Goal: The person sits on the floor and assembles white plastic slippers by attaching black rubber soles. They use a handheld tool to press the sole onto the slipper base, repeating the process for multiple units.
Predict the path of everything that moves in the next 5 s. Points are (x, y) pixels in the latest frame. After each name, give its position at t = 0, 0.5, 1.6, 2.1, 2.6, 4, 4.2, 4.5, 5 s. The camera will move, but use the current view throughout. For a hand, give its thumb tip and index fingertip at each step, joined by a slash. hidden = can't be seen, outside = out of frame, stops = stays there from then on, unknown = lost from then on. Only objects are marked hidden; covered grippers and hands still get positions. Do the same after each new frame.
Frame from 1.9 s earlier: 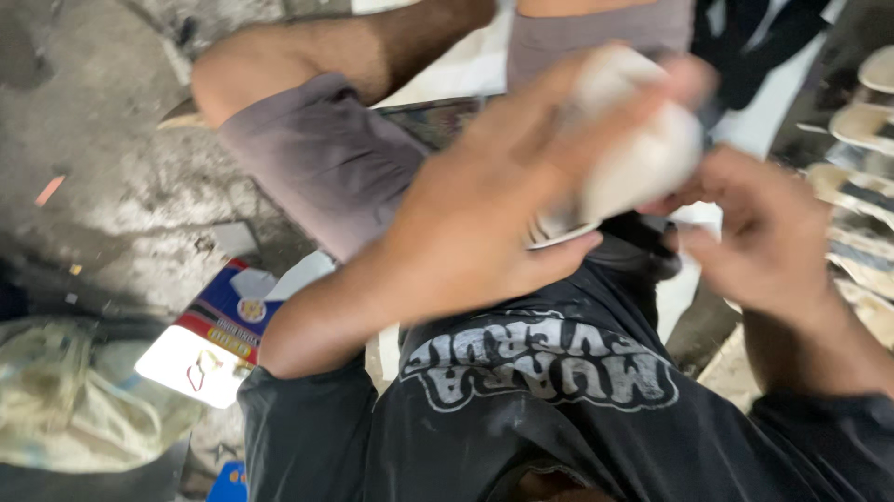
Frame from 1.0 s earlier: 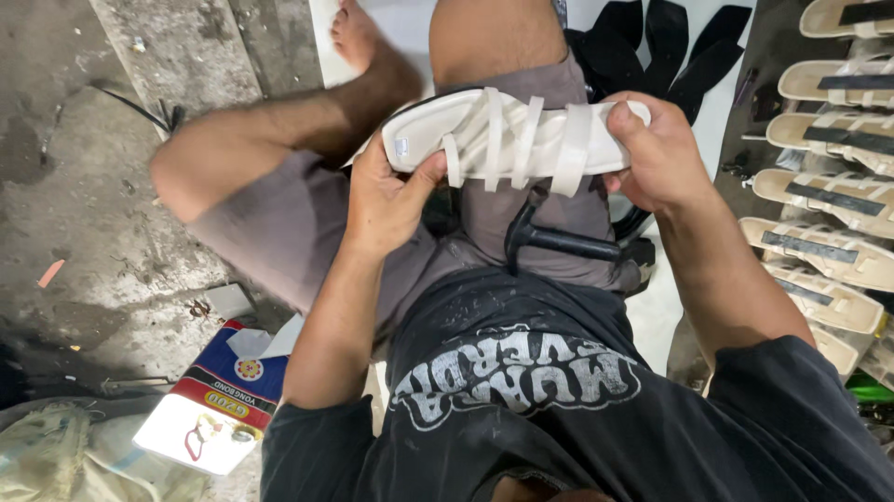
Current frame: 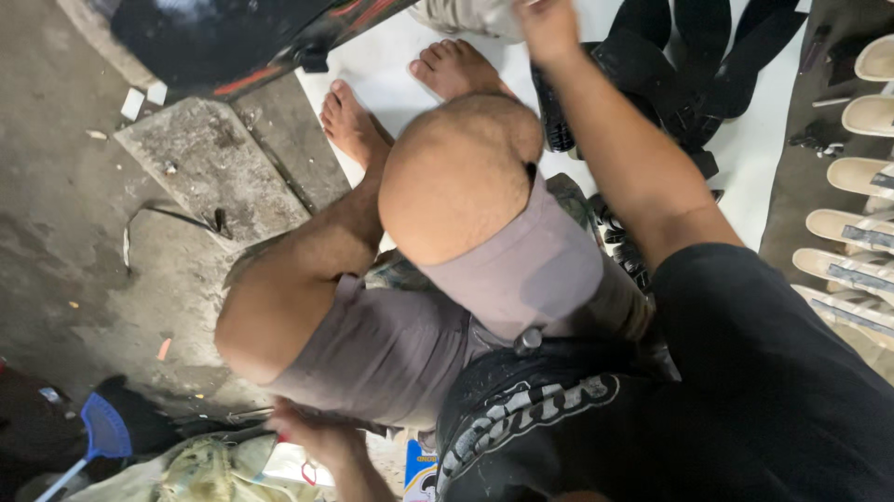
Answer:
white strappy slipper: (472, 14) (504, 8) outside stops
black rubber sole: hidden hidden hidden hidden hidden outside outside outside (459, 1)
left hand: (263, 417)/(272, 371) (286, 361)/(219, 344) (283, 358)/(217, 344) outside/(354, 499) (158, 179)/(101, 178) (124, 17)/outside (174, 47)/(60, 5) (77, 4)/outside (187, 188)/(154, 129)

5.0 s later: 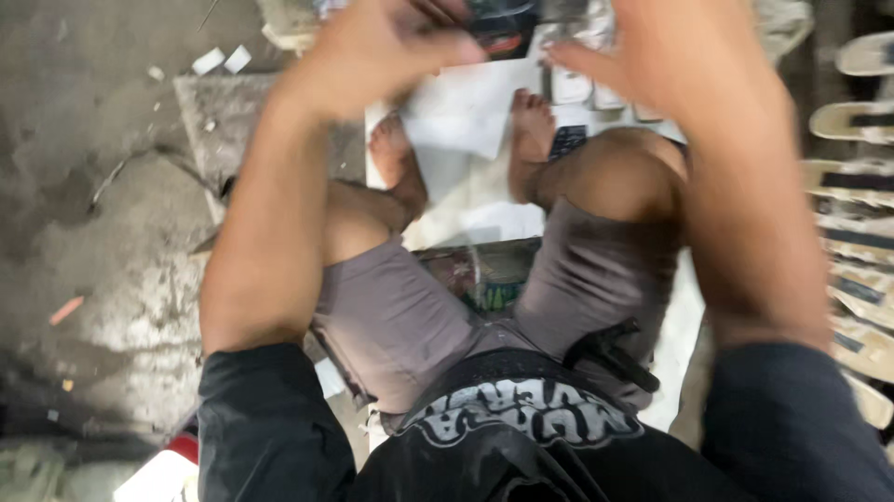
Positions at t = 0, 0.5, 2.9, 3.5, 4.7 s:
white strappy slipper with tan underside: hidden (339, 89) hidden (471, 187) (483, 338)
black rubber sole: (557, 116) (664, 272) (695, 244) (695, 244) (709, 292)
left hand: (461, 59)/(449, 26) (370, 108)/(354, 94) (540, 171)/(528, 110) (422, 158)/(407, 112) (448, 319)/(448, 271)
right hand: (586, 86)/(617, 47) (670, 313)/(685, 273) unknown

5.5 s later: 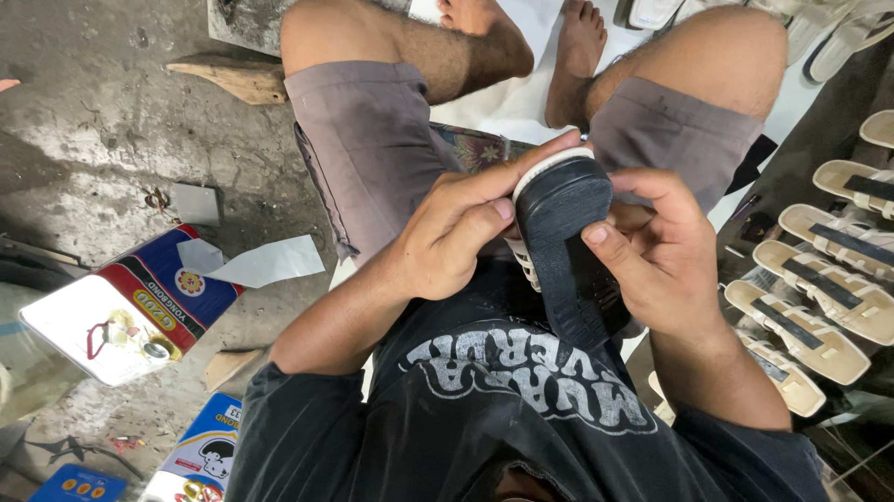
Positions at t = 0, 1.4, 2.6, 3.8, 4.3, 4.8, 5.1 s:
white strappy slipper with tan underside: (531, 223) (595, 173) (609, 162) (616, 172) (600, 163) (571, 203) (595, 189)
black rubber sole: (570, 244) (593, 219) (617, 199) (603, 201) (541, 205) (517, 158) (539, 165)
left hand: (507, 203)/(557, 145) (517, 280)/(512, 181) (598, 210)/(570, 185) (607, 203)/(617, 147) (567, 174)/(579, 139) (466, 52)/outside (564, 145)/(576, 103)
right hand: (593, 230)/(607, 184) (683, 190)/(698, 163) (659, 178)/(680, 154) (654, 193)/(665, 186) (652, 188)/(690, 163) (643, 253)/(685, 213) (632, 224)/(663, 183)

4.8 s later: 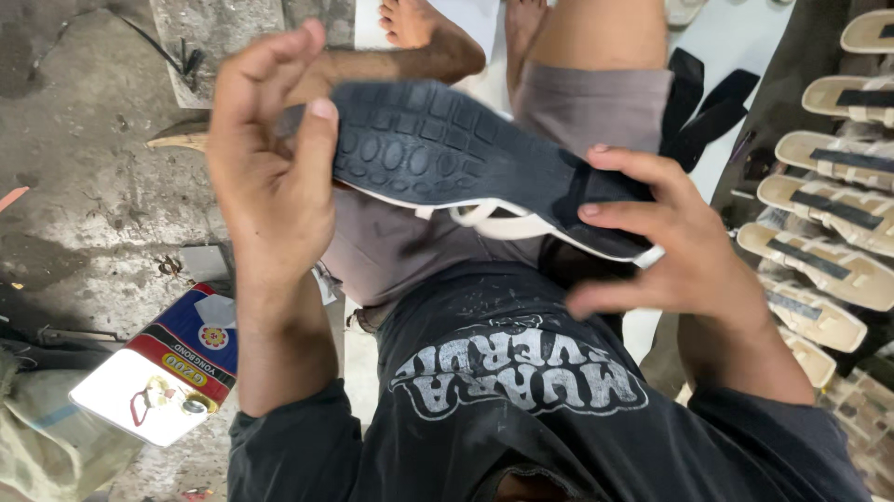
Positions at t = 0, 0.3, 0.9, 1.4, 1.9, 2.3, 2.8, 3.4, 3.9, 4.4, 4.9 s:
white strappy slipper with tan underside: (482, 212) (520, 188) (523, 186) (533, 175) (632, 228) (629, 274) (543, 224) (542, 226) (522, 176) (528, 116) (454, 135)
black rubber sole: (482, 160) (524, 152) (528, 164) (537, 155) (645, 200) (638, 243) (536, 207) (546, 198) (532, 142) hidden hidden
left hand: (333, 99)/(307, 50) (467, 156)/(463, 115) (586, 199)/(582, 182) (578, 188)/(564, 166) (638, 237)/(627, 191) (608, 310)/(603, 244) (498, 263)/(448, 215) (499, 255)/(498, 213) (480, 183)/(501, 134) (480, 159)/(473, 111) (433, 141)/(431, 108)
right hand: (584, 241)/(608, 195) (579, 210)/(596, 164) (608, 219)/(619, 176) (642, 209)/(638, 164) (772, 242)/(761, 199) (641, 359)/(651, 270) (539, 242)/(547, 197) (524, 249)/(539, 222) (564, 156)/(564, 124) (595, 142)/(635, 82) (512, 213)/(512, 170)

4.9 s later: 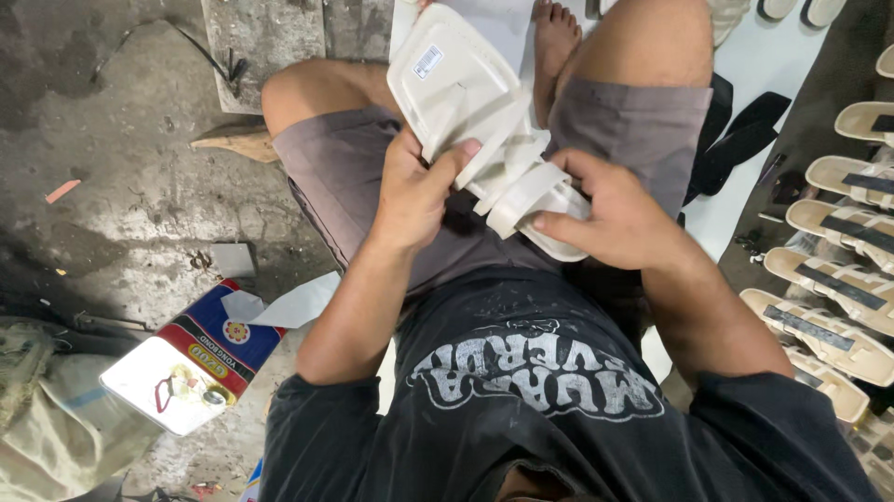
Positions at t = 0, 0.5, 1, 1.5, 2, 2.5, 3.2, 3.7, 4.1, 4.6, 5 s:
white strappy slipper with tan underside: (486, 139) (505, 169) (492, 184) (491, 201) (519, 212) (527, 214) (521, 215) (521, 212) (521, 219) (514, 208) (526, 197)
black rubber sole: hidden hidden hidden (506, 195) (535, 216) (541, 213) (540, 216) (537, 213) (539, 220) (534, 201) (549, 190)
black-handled hammer: hidden hidden hidden (604, 248) (625, 275) (618, 275) (618, 254) (619, 241) (626, 237) (623, 216) (653, 206)
left hand: (466, 145)/(465, 113) (475, 181)/(484, 138) (468, 127)/(464, 97) (519, 208)/(462, 98) (524, 278)/(523, 138) (530, 289)/(528, 150) (519, 259)/(533, 183) (520, 254)/(534, 179) (521, 256)/(536, 183) (520, 215)/(489, 100) (538, 212)/(507, 88)
right hand: (538, 218)/(541, 177) (533, 217)/(535, 199) (522, 232)/(528, 209) (607, 282)/(585, 233) (579, 281)/(583, 261) (561, 291)/(559, 275) (562, 279)/(557, 262) (561, 268)/(557, 251) (564, 269)/(551, 251) (562, 233)/(559, 215) (579, 227)/(579, 208)

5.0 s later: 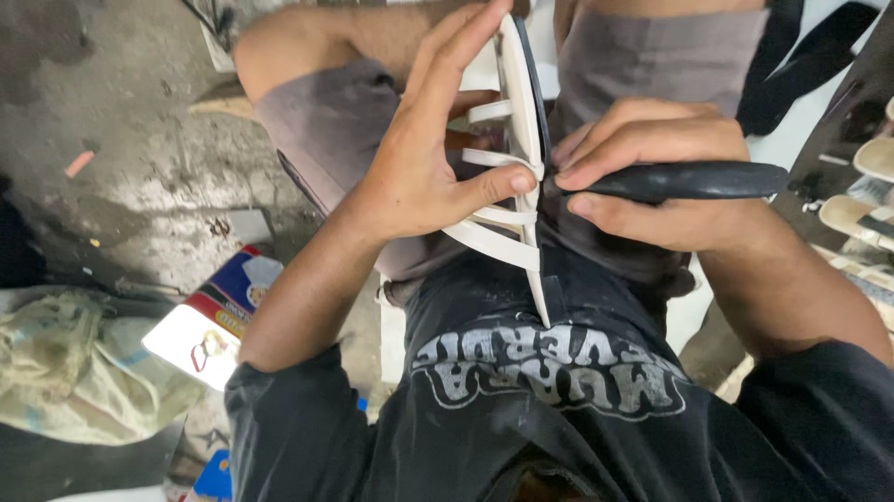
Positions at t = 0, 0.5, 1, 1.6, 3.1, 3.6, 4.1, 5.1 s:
white strappy slipper with tan underside: (514, 170) (527, 160) (530, 172) (530, 199) (492, 210) (498, 194) (476, 170) (519, 185)
black rubber sole: (542, 160) (551, 156) (556, 155) (557, 191) (507, 207) (522, 189) (497, 173) (537, 189)
black-handled hammer: (668, 181) (666, 189) (691, 205) (707, 202) (625, 260) (641, 260) (615, 288) (645, 262)
left hand: (531, 187)/(482, 33) (543, 198)/(523, 59) (552, 184)/(539, 108) (549, 182)/(542, 160) (525, 281)/(547, 242) (552, 250)/(548, 190) (489, 200)/(438, 62) (533, 278)/(547, 126)
right hand: (580, 202)/(580, 179) (581, 206)/(580, 186) (597, 207)/(598, 181) (604, 214)/(603, 185) (569, 286)/(562, 269) (572, 272)/(571, 224) (549, 281)/(564, 245) (580, 284)/(575, 265)

